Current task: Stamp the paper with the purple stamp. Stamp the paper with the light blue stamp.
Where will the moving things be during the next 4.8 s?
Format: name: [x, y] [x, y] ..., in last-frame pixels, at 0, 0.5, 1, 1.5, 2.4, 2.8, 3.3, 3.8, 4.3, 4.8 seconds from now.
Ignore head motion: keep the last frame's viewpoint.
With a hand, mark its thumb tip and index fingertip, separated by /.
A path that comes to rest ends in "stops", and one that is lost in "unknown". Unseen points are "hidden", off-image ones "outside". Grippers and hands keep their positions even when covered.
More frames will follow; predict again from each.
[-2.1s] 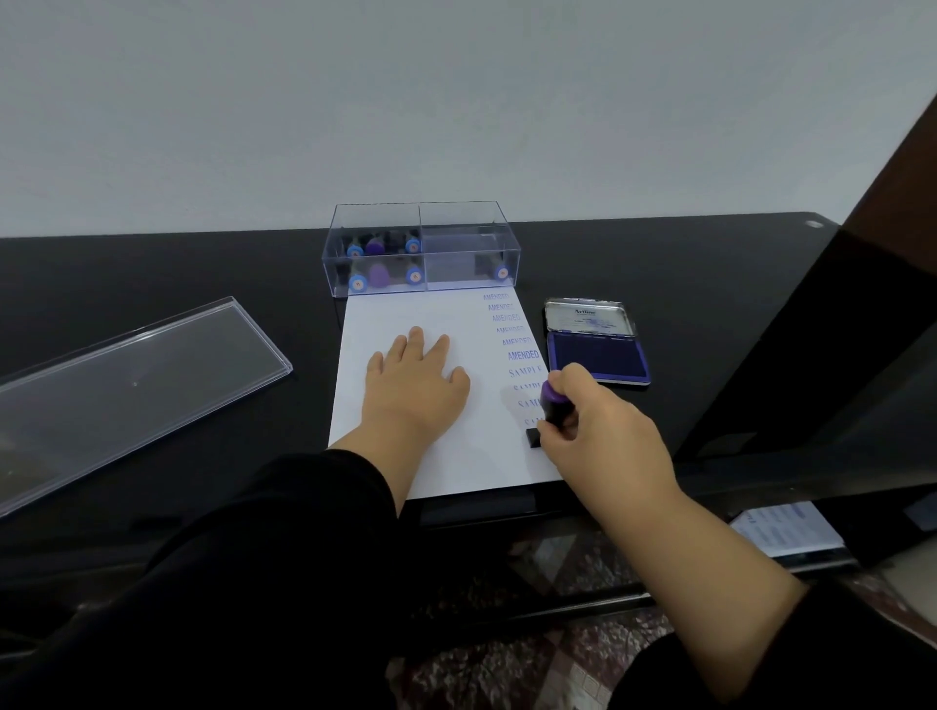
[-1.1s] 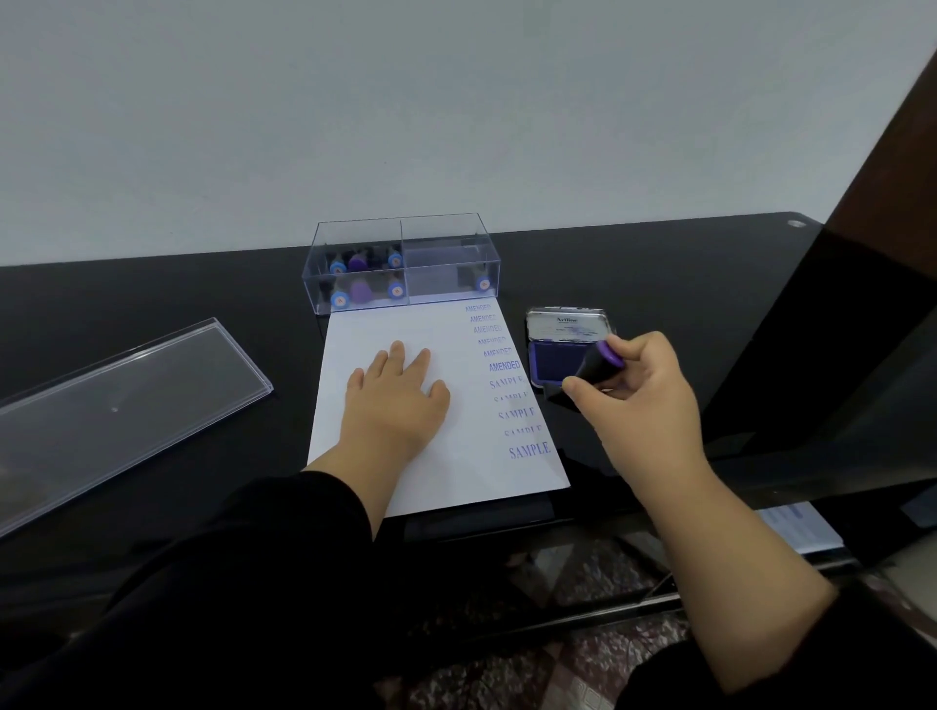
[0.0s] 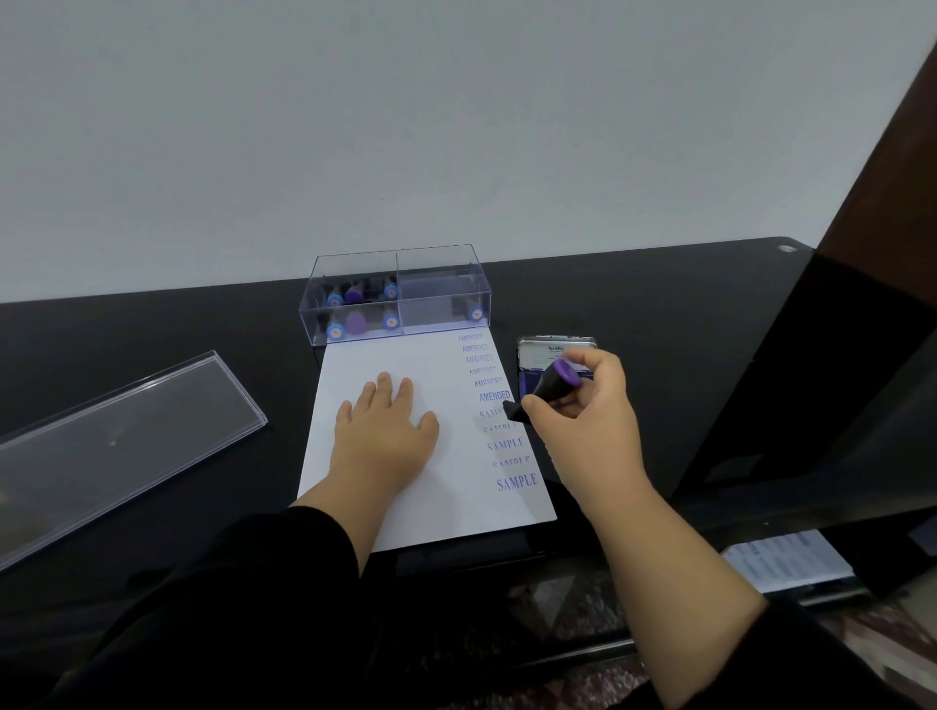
purple-topped black stamp: [549, 386] [542, 366] [478, 243] [433, 270] [428, 304] stops
light-blue-topped black stamp: [389, 288] [389, 288] [389, 288] [389, 288] [389, 288] [389, 288] [389, 288] [389, 288] [387, 284] [375, 237]
left hand: [425, 408]/[403, 371] [422, 403]/[404, 367] [376, 290]/[363, 252] [371, 290]/[354, 268] [371, 292]/[353, 268] [372, 293]/[353, 268] [372, 293]/[347, 268] [372, 292]/[349, 269] [373, 293]/[349, 268] [386, 311]/[358, 260]
right hand: [525, 393]/[557, 353] [514, 371]/[543, 348] [461, 250]/[463, 216] [429, 271]/[418, 254] [426, 311]/[419, 304] [430, 315]/[424, 309] [389, 256]/[388, 259] [380, 274]/[388, 285] [385, 275]/[385, 281] [379, 240]/[380, 246]

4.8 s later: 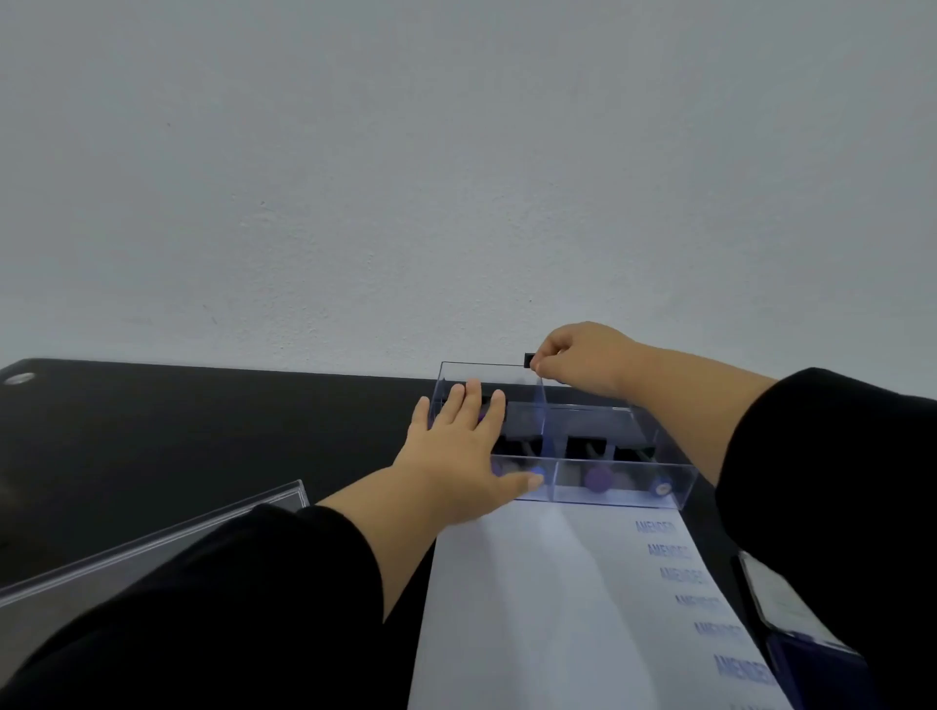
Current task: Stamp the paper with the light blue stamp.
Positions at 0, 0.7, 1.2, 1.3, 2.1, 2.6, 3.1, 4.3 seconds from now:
light-blue-topped black stamp: [533, 360] [732, 494] [904, 624] [915, 633] outside outside outside outside
left hand: [536, 468]/[500, 384] [548, 654]/[601, 605] outside/[602, 646] outside/[603, 648] outside/[621, 654] outside/[623, 659] stops
right hand: [536, 363]/[531, 368] [736, 475]/[716, 488] [884, 621]/[866, 582] [898, 645]/[871, 588] outside outside/[914, 667] outside/[921, 677] outside

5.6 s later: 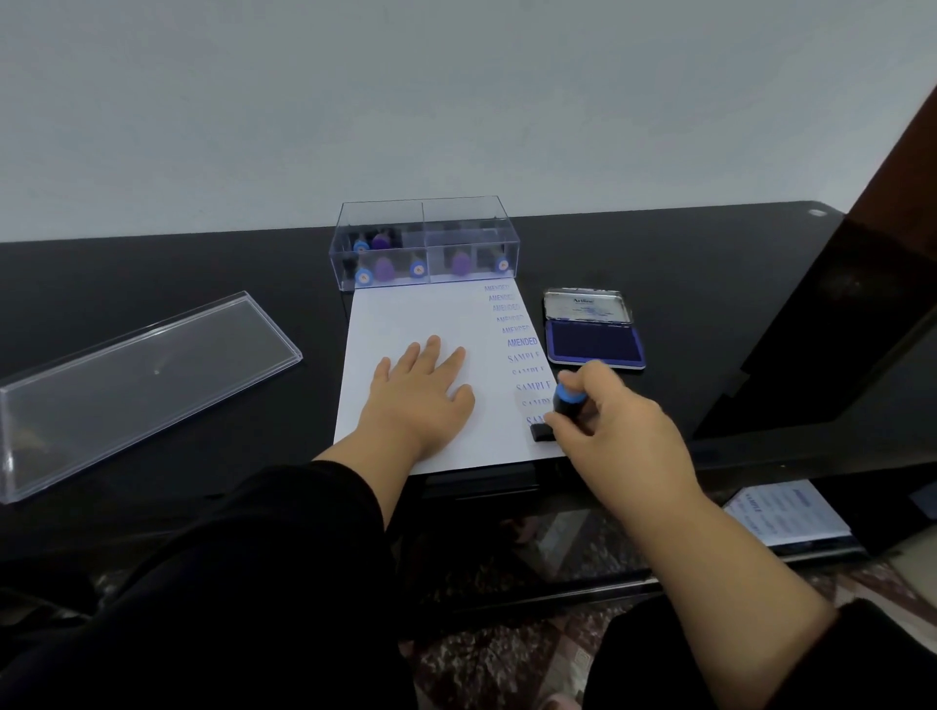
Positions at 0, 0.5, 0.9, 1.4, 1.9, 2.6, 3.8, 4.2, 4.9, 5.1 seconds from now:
light-blue-topped black stamp: [564, 411] [613, 357] [605, 354] [605, 347] [599, 309] [589, 305] [584, 274] [486, 243] [470, 266] [469, 266]
left hand: [464, 377]/[459, 338] [463, 377]/[459, 338] [463, 379]/[459, 338] [461, 379]/[443, 337] [458, 344]/[444, 315] [448, 321]/[432, 291] [439, 319]/[421, 288] stops
right hand: [551, 406]/[559, 390] [590, 352]/[621, 332] [586, 347]/[616, 325] [586, 339]/[617, 320] [586, 307]/[603, 284] [585, 302]/[585, 281] [575, 273]/[583, 253] [476, 246]/[486, 229] [462, 266]/[467, 250] [463, 265]/[467, 248]

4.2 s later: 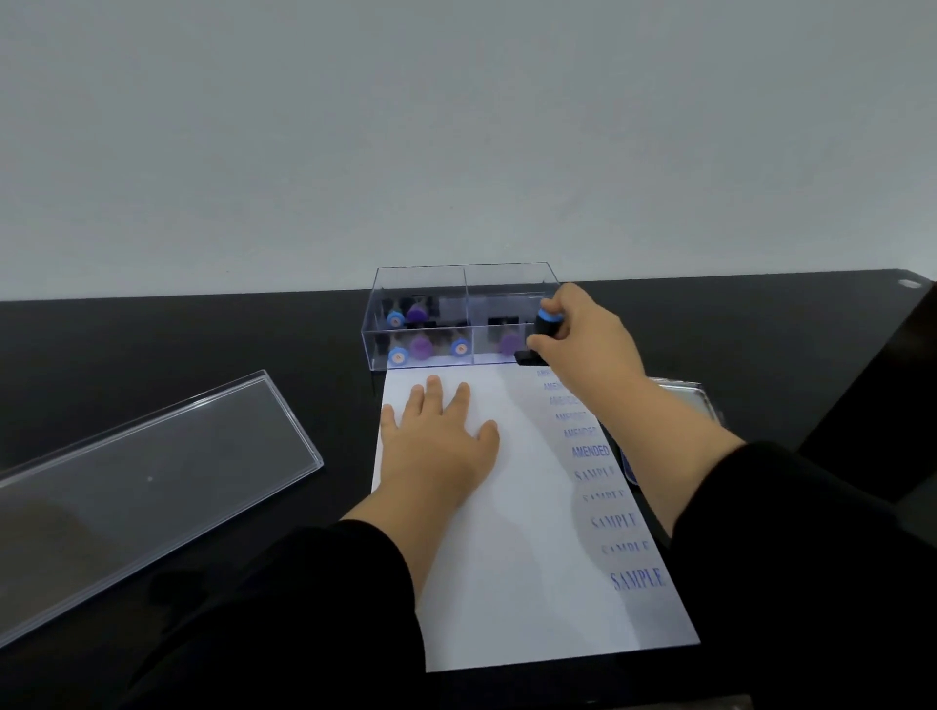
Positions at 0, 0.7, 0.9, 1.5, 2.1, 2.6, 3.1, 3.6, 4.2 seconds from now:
light-blue-topped black stamp: [545, 329] [521, 349] [520, 350] [521, 350] [521, 350] [574, 336] [619, 356] [648, 360] [700, 410]
right hand: [533, 332]/[545, 313] [512, 350]/[518, 331] [514, 349]/[518, 328] [513, 349]/[517, 328] [515, 349]/[519, 328] [559, 334]/[577, 318] [599, 356]/[627, 330] [628, 358]/[658, 332] [692, 405]/[702, 382]

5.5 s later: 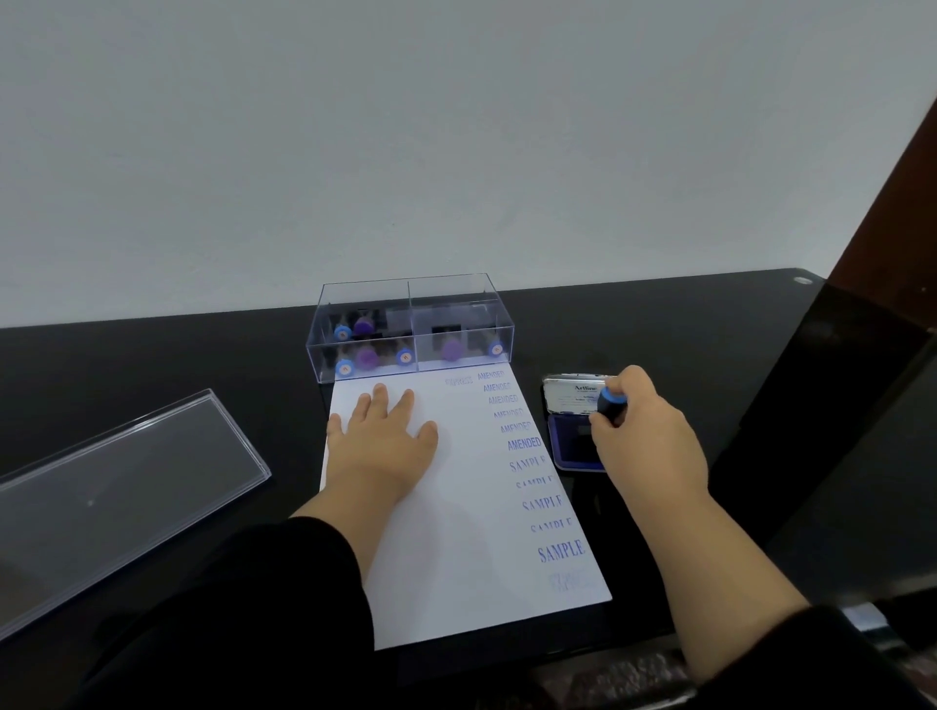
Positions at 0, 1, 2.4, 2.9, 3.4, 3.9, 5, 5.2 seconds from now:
light-blue-topped black stamp: [608, 410] [470, 354] [465, 367] [464, 366] [462, 367] [463, 367] [543, 353] [551, 354]
right hand: [606, 408]/[611, 389] [462, 357]/[466, 334] [457, 366]/[460, 341] [459, 368]/[459, 344] [459, 366]/[457, 343] [459, 367]/[458, 344] [527, 349]/[546, 327] [535, 353]/[555, 328]

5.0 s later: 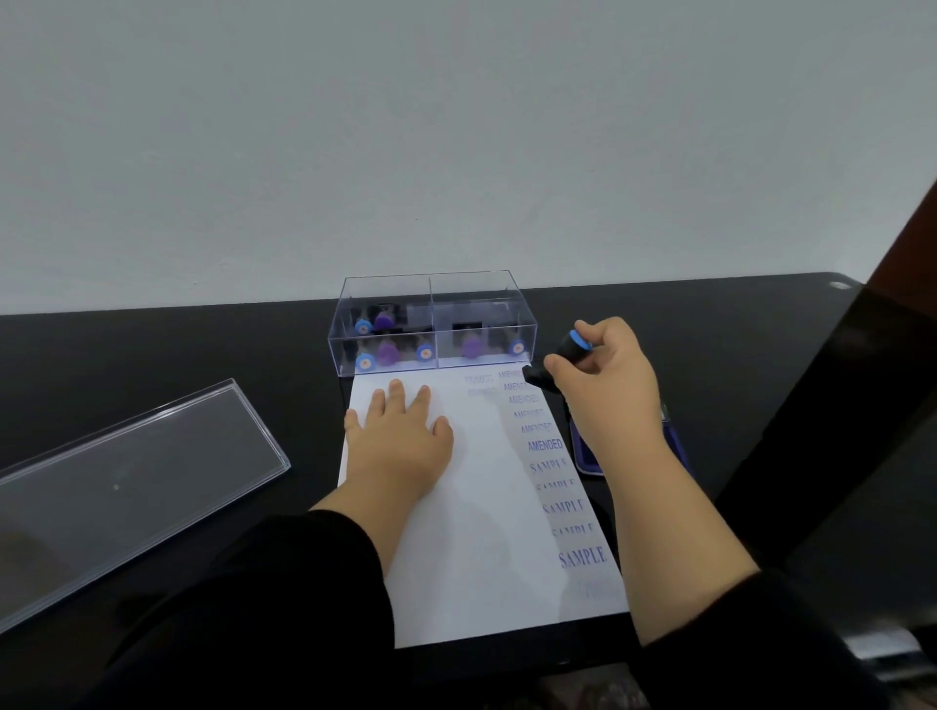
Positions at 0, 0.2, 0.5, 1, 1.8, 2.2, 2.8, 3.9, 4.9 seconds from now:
light-blue-topped black stamp: [568, 353] [577, 355] [576, 355] [584, 356] [635, 379] [630, 416] [628, 420] [500, 353] [487, 378]
right hand: [552, 349]/[572, 326] [561, 353]/[582, 328] [561, 353]/[582, 330] [568, 356]/[587, 333] [627, 380]/[636, 352] [628, 414]/[631, 395] [630, 419]/[630, 402] [493, 355]/[497, 332] [481, 377]/[481, 356]

